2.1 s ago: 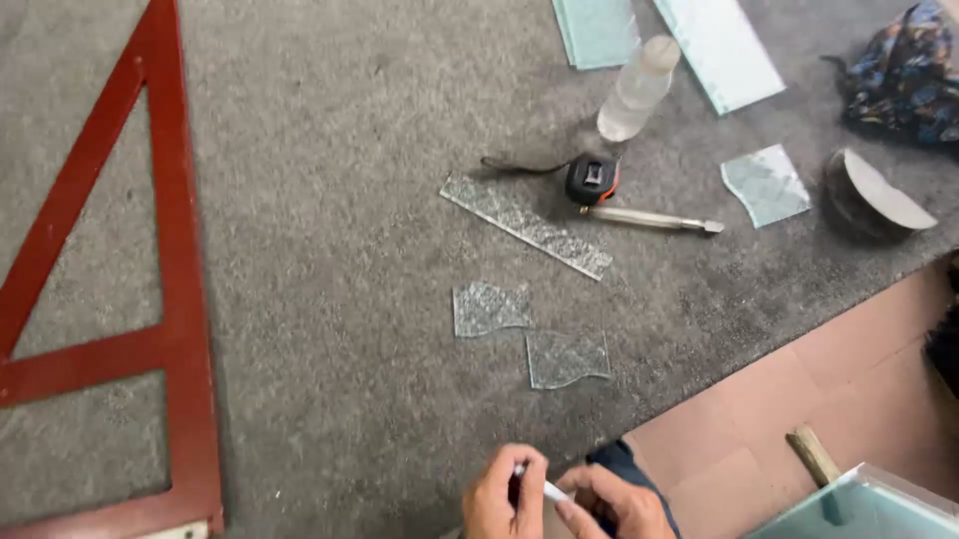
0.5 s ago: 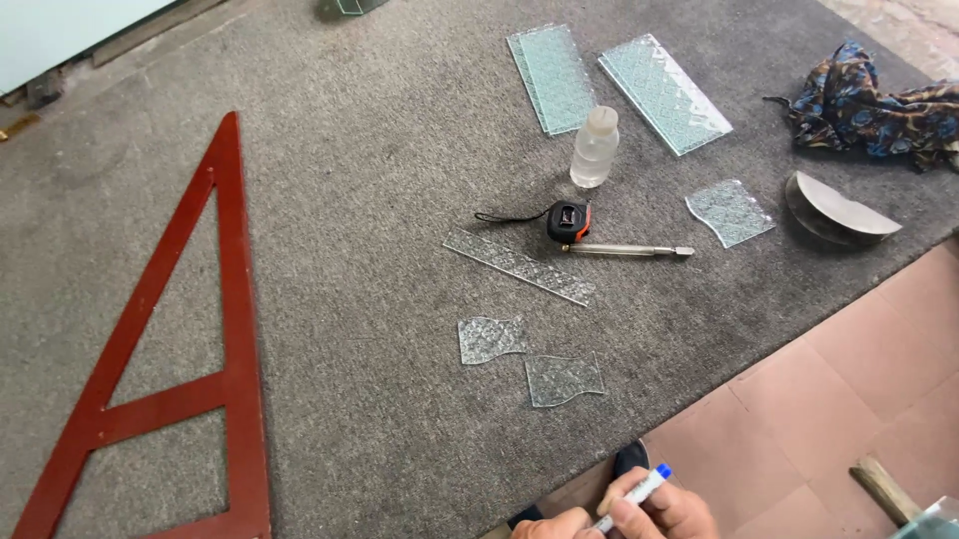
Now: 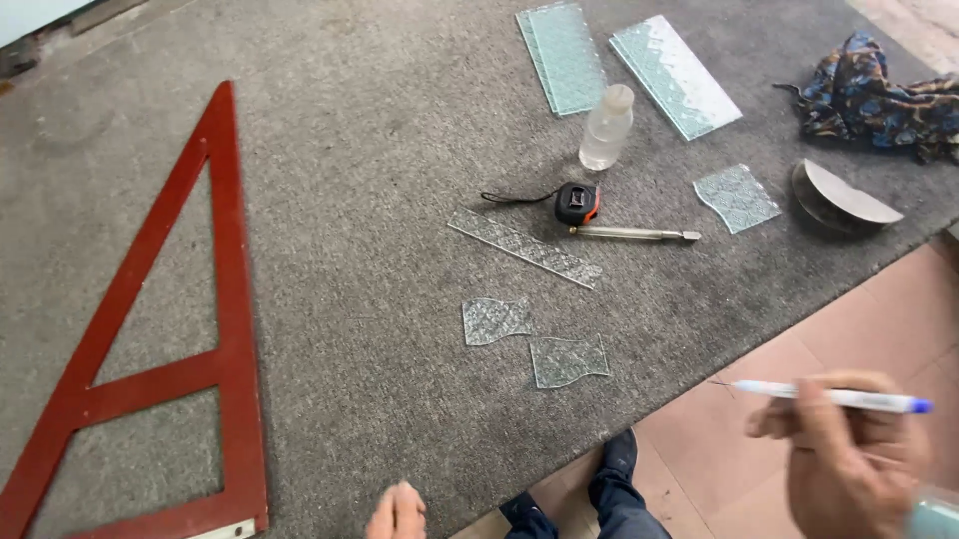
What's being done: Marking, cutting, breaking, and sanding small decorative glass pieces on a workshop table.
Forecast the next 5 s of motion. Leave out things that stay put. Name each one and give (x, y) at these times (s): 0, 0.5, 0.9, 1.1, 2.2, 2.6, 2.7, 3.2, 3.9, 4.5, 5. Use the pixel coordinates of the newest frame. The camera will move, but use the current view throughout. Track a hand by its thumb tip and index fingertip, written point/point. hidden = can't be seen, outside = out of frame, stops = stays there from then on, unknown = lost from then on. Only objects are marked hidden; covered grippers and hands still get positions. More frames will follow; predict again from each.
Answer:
white marker pen with blue end: (832, 397) (592, 396) (580, 386) (577, 386) (584, 382) (577, 384) (573, 385) (566, 388) stops
left hand: (419, 481)/(424, 503) (395, 350)/(370, 366) (401, 346)/(374, 363) stops
right hand: (813, 391)/(806, 391) (571, 388)/(569, 374) (561, 378)/(559, 365) (558, 379)/(556, 369) (566, 371)/(567, 357) (559, 374)/(558, 363) (556, 376)/(554, 363) (546, 379)/(544, 366) stops

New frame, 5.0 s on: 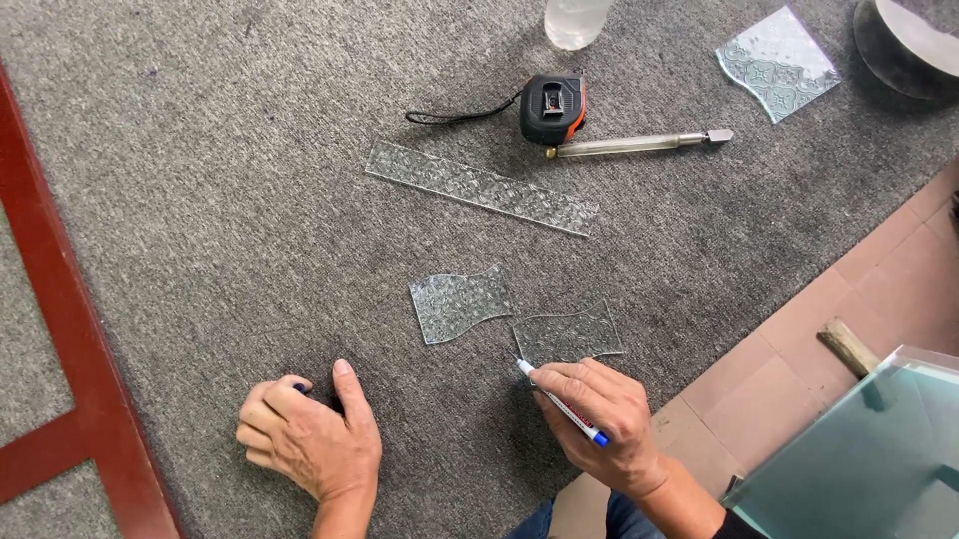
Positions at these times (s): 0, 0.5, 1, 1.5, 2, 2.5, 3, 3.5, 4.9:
white marker pen with blue end: (563, 403) (571, 402) (567, 403) (567, 397) (573, 399) (575, 398) (584, 387) (592, 382) (594, 381)
right hand: (535, 391)/(529, 375) (544, 386)/(537, 374) (540, 390)/(533, 379) (543, 386)/(534, 367) (549, 389)/(541, 369) (549, 385)/(543, 368) (562, 372)/(560, 351) (570, 367)/(571, 346) (571, 366)/(572, 345)

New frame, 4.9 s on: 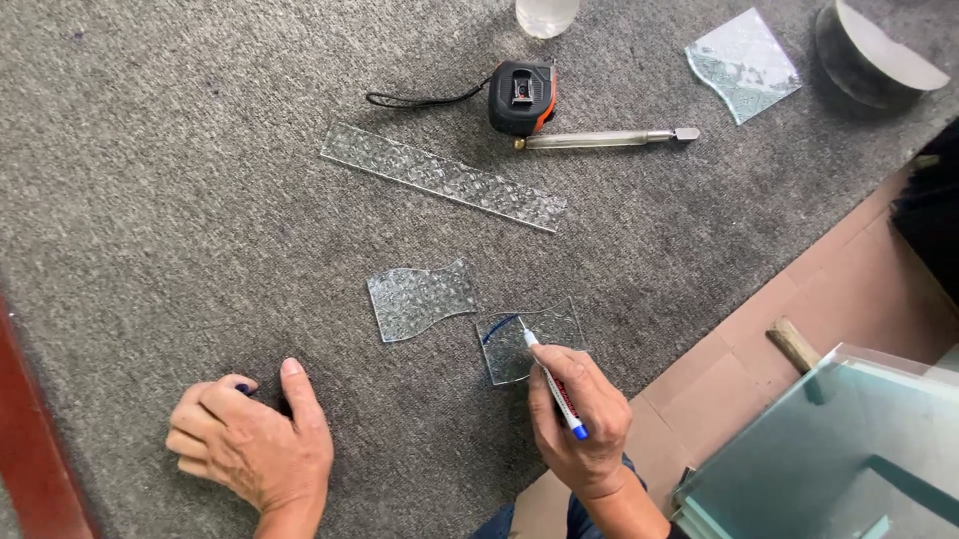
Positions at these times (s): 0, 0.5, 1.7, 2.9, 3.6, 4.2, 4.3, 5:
white marker pen with blue end: (554, 385) (537, 404) (690, 327) (592, 298) (558, 309) (532, 312) (531, 311) (522, 309)
blue marker cap: (243, 389) (243, 392) (379, 490) (313, 438) stops
vase-shaped patterned glass piece: (529, 341) (529, 341) (529, 341) (533, 348) (507, 390) stops
wavy patterned glass piece: (420, 301) (420, 301) (420, 301) (415, 291) (401, 311) stops
left hand: (289, 366)/(244, 391) (289, 366)/(247, 392) (385, 465)/(383, 483) (426, 323)/(375, 275) (298, 477)/(231, 523) (305, 467)/(237, 514) stops
right hand: (532, 369)/(533, 348) (517, 391)/(512, 375) (658, 355)/(650, 331) (567, 346)/(558, 294) (549, 325)/(534, 326) (533, 332)/(516, 332) (531, 330)/(515, 330) (521, 330)/(507, 334)

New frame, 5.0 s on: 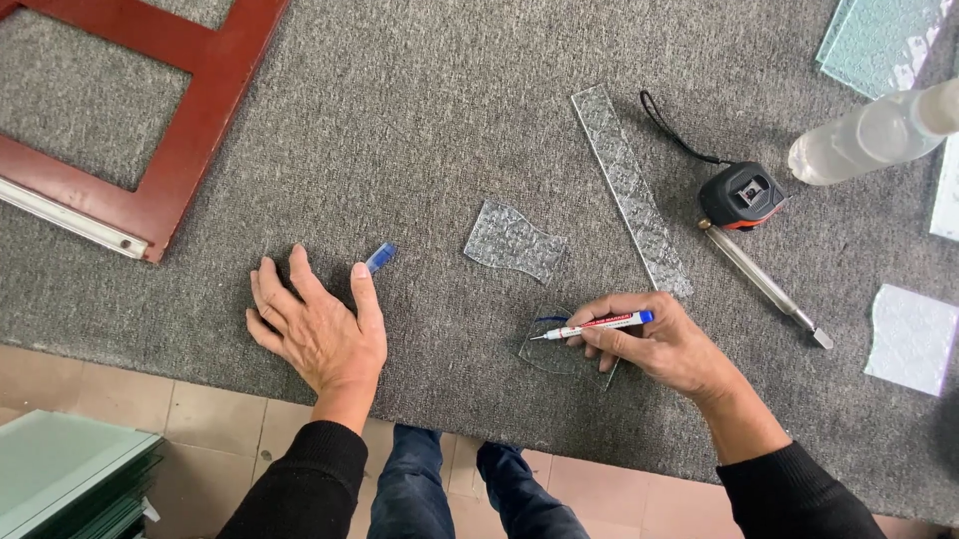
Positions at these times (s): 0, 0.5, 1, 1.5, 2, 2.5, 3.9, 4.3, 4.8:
white marker pen with blue end: (596, 325) (639, 312) (628, 393) (607, 389) (568, 380) (564, 382) (587, 370) (573, 376) (588, 367)
right hand: (581, 336)/(567, 329) (619, 326)/(600, 307) (615, 407)/(602, 368) (591, 395)/(576, 386) (574, 371)/(563, 375) (565, 385)/(557, 379) (572, 360)/(569, 356) (561, 376)/(561, 365) (577, 356)/(572, 353)

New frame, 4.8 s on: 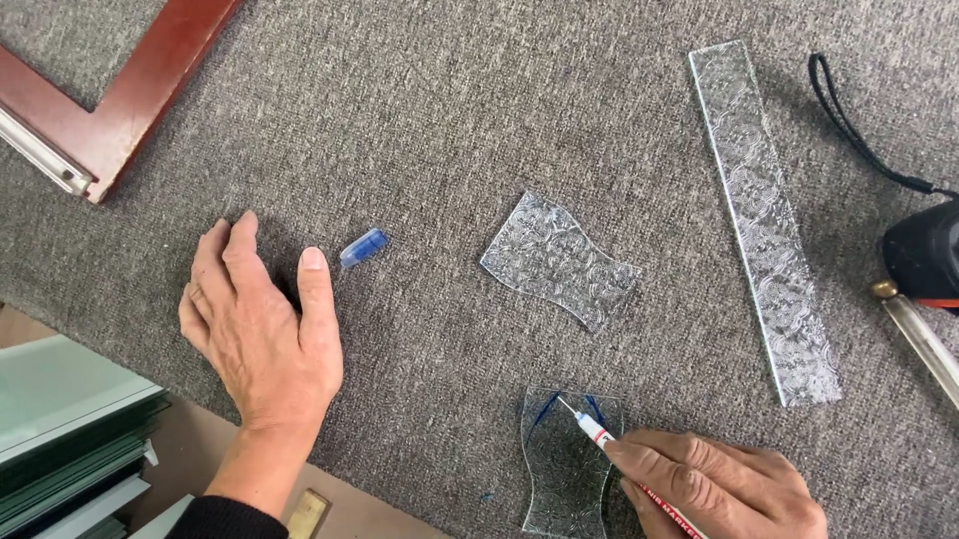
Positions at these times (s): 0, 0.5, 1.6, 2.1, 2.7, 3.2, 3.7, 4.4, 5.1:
white marker pen with blue end: (638, 478) (597, 492) (650, 486) (762, 462) outside (704, 507) outside hidden hidden
vase-shaped patterned glass piece: (571, 463) (571, 463) (571, 463) (571, 463) (569, 471) (589, 478) outside outside hidden
left hand: (309, 256)/(251, 220) (310, 257)/(250, 219) (310, 255)/(250, 219) (298, 258)/(238, 217) outside/(522, 388) (508, 482)/(521, 379) (626, 489)/(632, 483) outside unknown
right hand: (623, 453)/(616, 449) (585, 488)/(588, 479) (621, 463)/(615, 448) (687, 474)/(700, 435) (535, 530)/(648, 516) (592, 533)/(648, 493) outside/(804, 533) outside unknown

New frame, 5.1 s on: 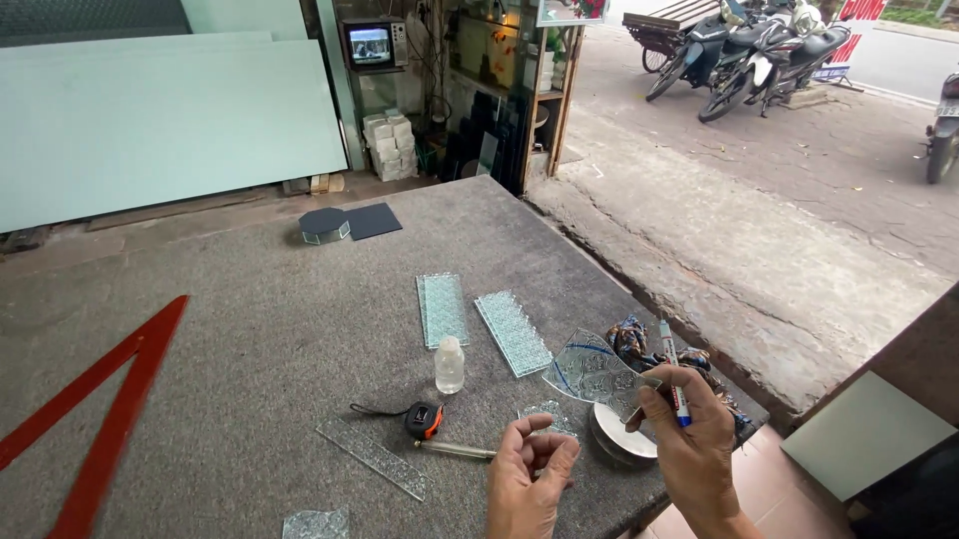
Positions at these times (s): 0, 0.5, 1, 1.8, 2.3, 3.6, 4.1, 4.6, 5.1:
white marker pen with blue end: (674, 374) (597, 411) (542, 417) outside outside (494, 514) (581, 505) (522, 483) (518, 479)
vase-shaped patterned glass piece: (596, 374) (525, 445) (456, 466) (412, 480) (418, 473) (423, 479) (410, 472) (422, 489) (423, 492)
left hand: (574, 440)/(554, 422) (519, 463)/(518, 447) (449, 471)/(453, 465) (408, 516)/(409, 484) (417, 508)/(414, 475) (428, 505)/(418, 478) (376, 494)/(403, 474) (385, 494)/(424, 484) (410, 500)/(422, 486)
right hand: (640, 392)/(642, 383) (570, 437)/(569, 426) (507, 447)/(512, 411) outside outside (456, 495)/(461, 487) (560, 482)/(544, 461) (480, 489)/(485, 459) (476, 490)/(483, 462)

